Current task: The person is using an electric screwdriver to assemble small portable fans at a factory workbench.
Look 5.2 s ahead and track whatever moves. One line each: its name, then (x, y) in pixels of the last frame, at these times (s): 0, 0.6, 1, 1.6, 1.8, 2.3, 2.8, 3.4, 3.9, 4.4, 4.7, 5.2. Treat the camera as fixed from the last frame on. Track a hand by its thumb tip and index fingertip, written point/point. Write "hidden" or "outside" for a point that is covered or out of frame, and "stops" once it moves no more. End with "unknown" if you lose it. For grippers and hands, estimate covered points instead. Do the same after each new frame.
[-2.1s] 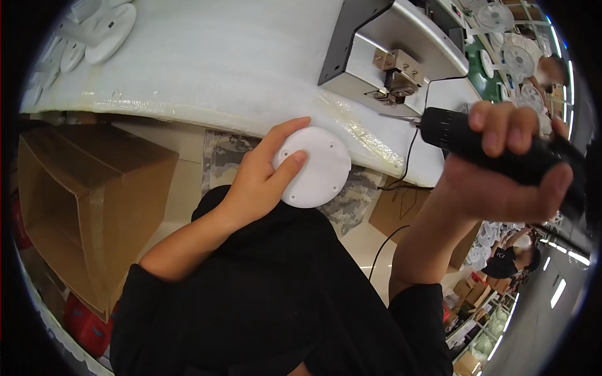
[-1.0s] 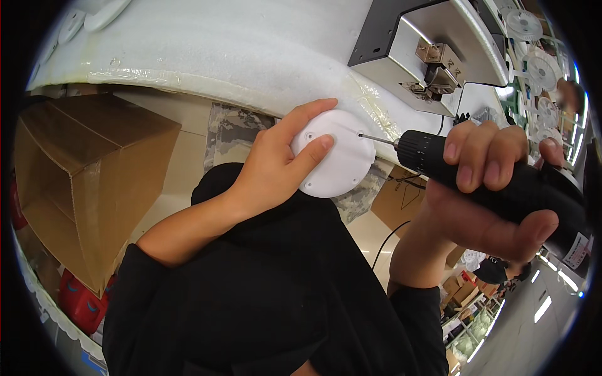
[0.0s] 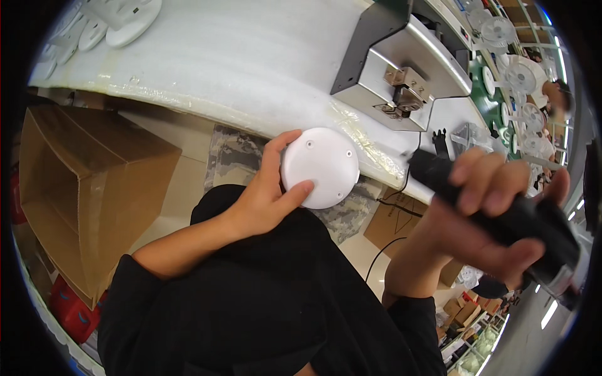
black electric screwdriver: (494, 209) (499, 169) (473, 151) (446, 134) (462, 143) (526, 157) (464, 147) (420, 99) (459, 126) (502, 144) (495, 137) (495, 137)
small white portable fan: (320, 167) (328, 170) (337, 172) (342, 177) (343, 172) (325, 168) (329, 165) (347, 167) (339, 161) (298, 174) (292, 193) (268, 217)
left hand: (306, 182)/(295, 125) (311, 174)/(312, 128) (325, 178)/(326, 134) (334, 212)/(312, 139) (330, 207)/(310, 142) (304, 175)/(297, 132) (308, 160)/(308, 128) (328, 165)/(326, 132) (320, 161)/(323, 131) (252, 144)/(269, 131) (233, 163)/(260, 156) (263, 176)/(271, 170)
right hand: (528, 270)/(567, 161) (561, 220)/(560, 123) (539, 200)/(522, 99) (521, 202)/(495, 104) (511, 206)/(487, 72) (567, 219)/(572, 130) (553, 229)/(547, 104) (535, 207)/(498, 78) (437, 158)/(411, 55) (530, 141)/(506, 83) (432, 130)/(443, 113) (291, 224)/(297, 233)

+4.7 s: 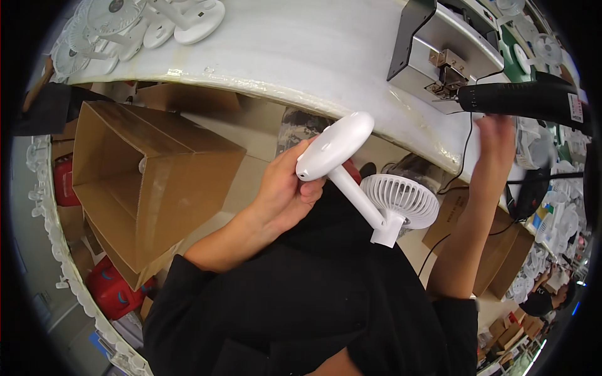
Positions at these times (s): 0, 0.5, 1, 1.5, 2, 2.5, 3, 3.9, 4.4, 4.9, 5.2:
black electric screwdriver: (527, 101) (527, 101) (527, 101) (527, 101) (527, 101) (527, 101) (527, 101) (551, 116) (565, 138) (541, 95) (521, 75)
small white portable fan: (357, 179) (334, 202) (315, 186) (320, 182) (313, 185) (226, 65) hidden outside hidden hidden hidden
small white portable fan: hidden hidden hidden hidden hidden hidden hidden outside (187, 50) (363, 174) (369, 173)
left hand: (304, 148)/(329, 144) (332, 158)/(338, 156) (287, 152)/(296, 168) (314, 163)/(311, 168) (289, 146)/(293, 167) unknown
right hand: (479, 116)/(489, 102) (355, 205)/(360, 219) (324, 206)/(340, 213) (317, 205)/(339, 208) (296, 218)/(322, 216) (378, 237)/(371, 235) (482, 216)/(494, 181) (515, 127)/(528, 88) unknown

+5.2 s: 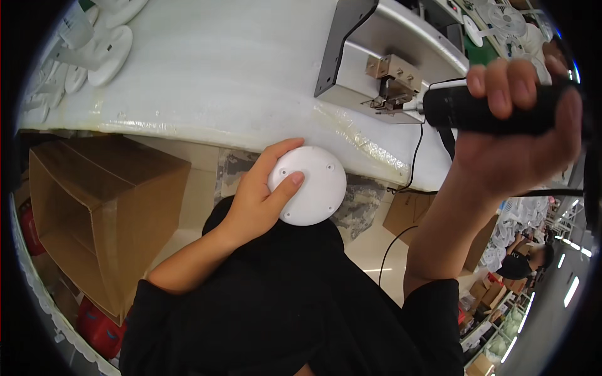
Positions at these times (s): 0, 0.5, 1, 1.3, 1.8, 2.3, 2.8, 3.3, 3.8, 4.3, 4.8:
black electric screwdriver: (503, 110) (455, 190) (433, 195) (436, 209) (522, 143) (467, 167) (422, 161) (414, 190) (526, 167) (493, 159) (439, 152)
small white portable fan: (308, 185) (319, 183) (325, 182) (323, 182) (314, 184) (323, 182) (329, 182) (327, 176) (328, 172) (332, 176) (340, 177)
left hand: (297, 179)/(298, 145) (307, 172)/(303, 142) (310, 173)/(306, 144) (308, 173)/(299, 144) (301, 186)/(295, 152) (309, 172)/(308, 146) (313, 178)/(313, 139) (311, 195)/(290, 143) (313, 185)/(303, 140) (319, 180)/(316, 135) (324, 183)/(320, 133)
right hand: (570, 115)/(547, 51) (515, 244)/(517, 135) (463, 263)/(467, 152) (437, 270)/(454, 155) (575, 180)/(571, 112) (543, 222)/(534, 113) (489, 220)/(457, 100) (432, 252)/(435, 119) (571, 213)/(579, 131) (564, 204)/(555, 106) (511, 189)/(477, 85)

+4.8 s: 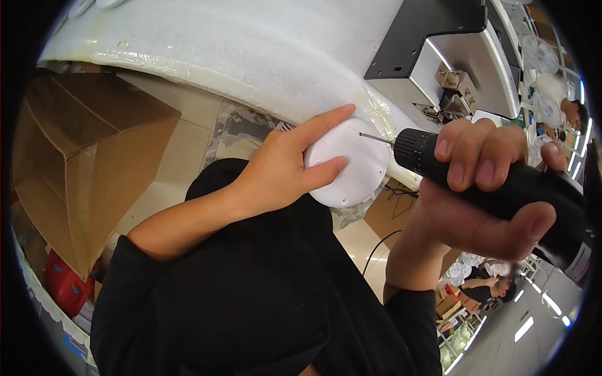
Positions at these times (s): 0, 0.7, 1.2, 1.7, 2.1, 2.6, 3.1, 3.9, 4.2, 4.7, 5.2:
black electric screwdriver: (494, 188) (500, 235) (553, 212) (504, 205) (486, 191) (501, 179) (530, 190) (485, 145) stops
small white portable fan: (346, 163) (340, 160) (329, 154) (344, 162) (344, 161) (348, 163) (325, 161) (312, 213) (324, 223) (304, 202) (301, 190)
left hand: (335, 169)/(343, 114) (321, 187)/(315, 126) (313, 167)/(305, 108) (333, 176)/(333, 122) (334, 173)/(339, 114) (335, 172)/(343, 119) (302, 147)/(311, 112) (265, 195)/(288, 168) (320, 218)/(318, 217) (274, 145)/(273, 164) (291, 181)/(279, 189)
right hand: (540, 245)/(554, 152) (482, 275)/(546, 152) unknown

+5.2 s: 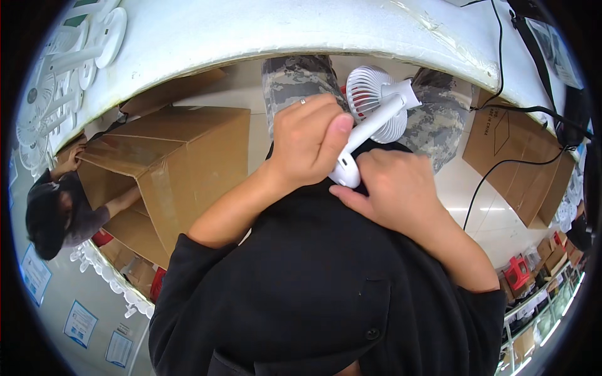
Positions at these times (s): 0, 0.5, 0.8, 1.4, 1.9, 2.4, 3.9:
small white portable fan: (367, 132) (372, 131) (358, 120) (359, 124) (359, 120) (87, 11) hidden
left hand: (347, 123)/(341, 137) (341, 103)/(345, 135) (309, 83)/(328, 108) (315, 82)/(331, 113) (305, 86)/(319, 120) unknown
right hand: (350, 180)/(378, 172) (346, 176)/(375, 162) (346, 168)/(376, 155) (338, 165)/(366, 157) (324, 175)/(356, 164) (483, 228)/(459, 189) unknown

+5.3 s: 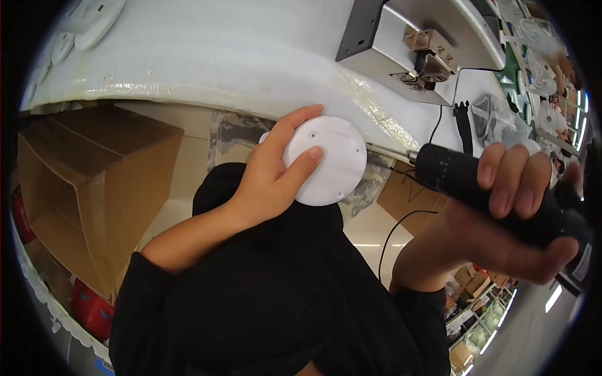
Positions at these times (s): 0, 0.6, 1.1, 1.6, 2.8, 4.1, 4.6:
black electric screwdriver: (503, 196) (468, 196) (487, 234) (536, 120) (441, 173) (487, 151) (446, 129)
small white portable fan: (325, 161) (331, 159) (326, 161) (319, 156) (340, 155) (343, 152) (349, 155)
left hand: (314, 154)/(316, 113) (319, 153)/(320, 112) (314, 157)/(306, 117) (307, 156)/(307, 113) (320, 183)/(296, 112) (324, 157)/(324, 104) (326, 178)/(306, 108)
right hand: (553, 276)/(579, 158) (510, 291)/(526, 175) (503, 326)/(566, 161) unknown

